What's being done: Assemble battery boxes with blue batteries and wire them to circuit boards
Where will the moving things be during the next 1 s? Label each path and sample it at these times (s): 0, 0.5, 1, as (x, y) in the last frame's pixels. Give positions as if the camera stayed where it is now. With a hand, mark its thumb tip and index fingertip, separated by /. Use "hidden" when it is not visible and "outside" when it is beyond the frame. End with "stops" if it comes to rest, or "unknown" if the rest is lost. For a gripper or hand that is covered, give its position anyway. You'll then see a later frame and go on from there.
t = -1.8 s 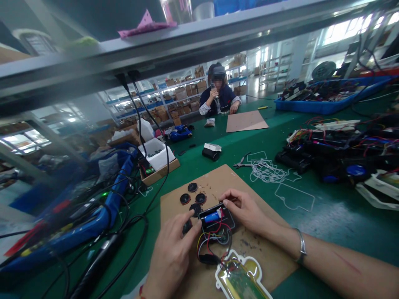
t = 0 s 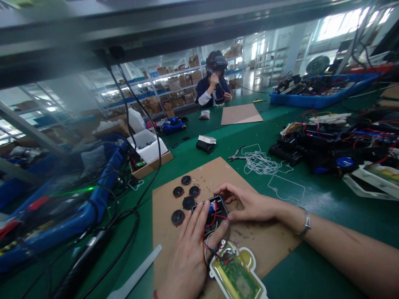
black battery box wired to a circuit board: (215, 213) (214, 214) (203, 222)
left hand: (207, 238)/(228, 225) (207, 240)/(227, 226) (161, 246)/(177, 239)
right hand: (231, 221)/(216, 196) (225, 207)/(215, 197) (204, 297)/(208, 257)

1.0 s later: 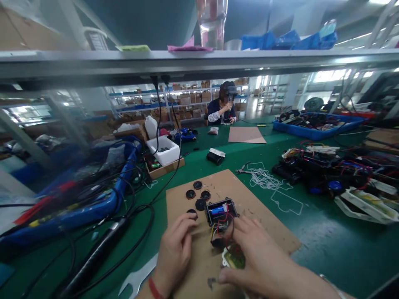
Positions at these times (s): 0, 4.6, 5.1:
black battery box wired to a circuit board: (221, 215) (223, 138) (223, 138)
black battery box wired to a circuit board: hidden (307, 153) (356, 90)
right hand: (223, 272)/(224, 244) (309, 161)/(307, 144) (366, 84)/(354, 86)

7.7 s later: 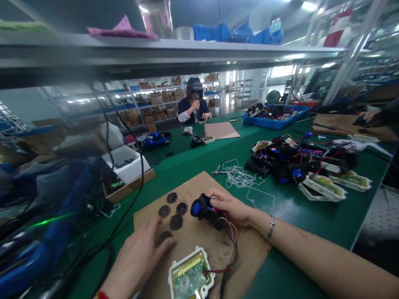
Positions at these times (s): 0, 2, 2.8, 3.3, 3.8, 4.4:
black battery box wired to a circuit board: (207, 209) (208, 231) (208, 234) (205, 237) (206, 230) (206, 230)
round black cap: (164, 239) (190, 232) (184, 235) (180, 237) (182, 231) (184, 228)
left hand: (167, 235)/(165, 227) (189, 243)/(197, 228) (185, 249)/(196, 233) (189, 242)/(192, 230) (187, 241)/(190, 221) (190, 242)/(188, 217)
right hand: (211, 200)/(210, 202) (208, 215)/(208, 213) (206, 215)/(206, 218) (208, 220)/(204, 221) (208, 214)/(206, 215) (214, 217)/(206, 216)

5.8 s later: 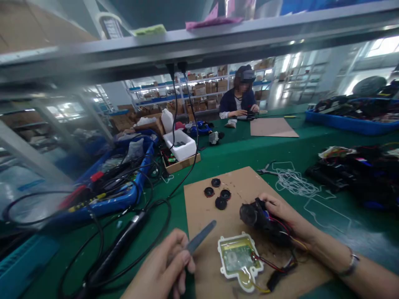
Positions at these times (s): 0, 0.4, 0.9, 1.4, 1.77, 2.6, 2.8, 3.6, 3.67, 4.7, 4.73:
black battery box wired to a circuit board: (265, 222) (269, 227) (274, 229) (274, 240) (273, 237) (283, 208) (274, 204) (264, 216) stops
flat silver wrench: (191, 247) (221, 240) (232, 241) (240, 248) (243, 239) (211, 227) (210, 228) (203, 238) stops
round black cap: (247, 214) (247, 219) (251, 223) (251, 232) (251, 230) hidden hidden hidden hidden hidden hidden
round black cap: (221, 203) (221, 203) (221, 203) (221, 203) (221, 203) (221, 203) (221, 203) hidden hidden (250, 210) (251, 210)
left hand: (193, 250)/(192, 258) (224, 237)/(224, 249) (219, 257)/(230, 248) (245, 255)/(232, 278) (241, 246)/(230, 262) (202, 229)/(198, 236) (215, 211)/(212, 214) (254, 215)/(265, 203) (253, 215)/(267, 206) (253, 216)/(261, 203) (253, 216)/(262, 205)
right hand: (264, 205)/(260, 204) (272, 213)/(263, 210) (265, 210)/(260, 213) (277, 239)/(267, 228) (276, 239)/(263, 223) (273, 206)/(273, 194) (268, 216)/(263, 192) (259, 227)/(251, 205) (259, 227)/(251, 205) stops

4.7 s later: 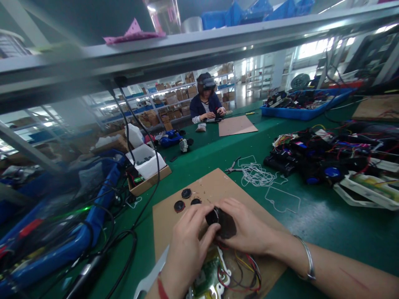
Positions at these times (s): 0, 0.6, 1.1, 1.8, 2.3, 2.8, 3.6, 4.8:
round black cap: (213, 217) (198, 225) (197, 211) (213, 216) stops
left hand: (211, 224)/(218, 210) (197, 219)/(200, 211) (200, 217)/(204, 203) (214, 223)/(215, 205) (208, 225)/(219, 214) (209, 230)/(223, 219) (208, 229)/(215, 208) (214, 227)/(210, 210)

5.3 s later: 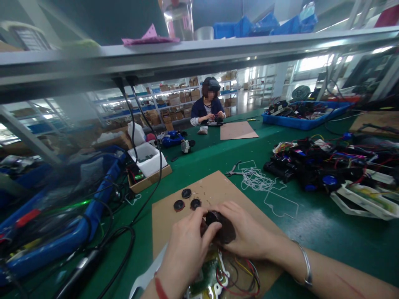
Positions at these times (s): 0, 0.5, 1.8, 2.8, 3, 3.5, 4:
black battery box wired to a circuit board: (223, 228) (223, 229) (221, 231) (219, 236) (220, 234) (221, 234) (221, 231)
flat silver wrench: (152, 268) (152, 268) (168, 264) (187, 260) (186, 257) (197, 247) (202, 237)
round black cap: (212, 220) (212, 221) (211, 227) (209, 230) (210, 230) (211, 229) (211, 224)
left hand: (213, 226)/(212, 216) (214, 227)/(214, 221) (169, 262)/(168, 270) (191, 258)/(186, 278) (190, 256)/(184, 278) (185, 271)/(194, 271) (201, 236)/(192, 271)
right hand: (222, 239)/(211, 218) (222, 241)/(211, 221) (221, 241)/(208, 222) (219, 246)/(207, 224) (220, 248)/(208, 226) (223, 244)/(209, 223) (224, 242)/(210, 217)

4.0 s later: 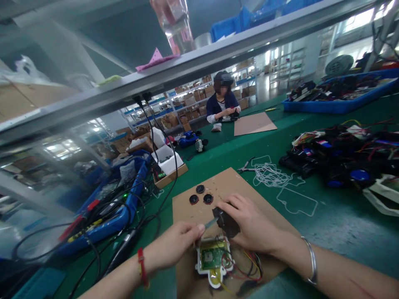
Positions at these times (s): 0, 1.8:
black battery box wired to a circuit board: (227, 222) (242, 201)
flat silver wrench: (207, 225) (171, 244)
right hand: (230, 231)/(217, 209) (238, 184)/(236, 180)

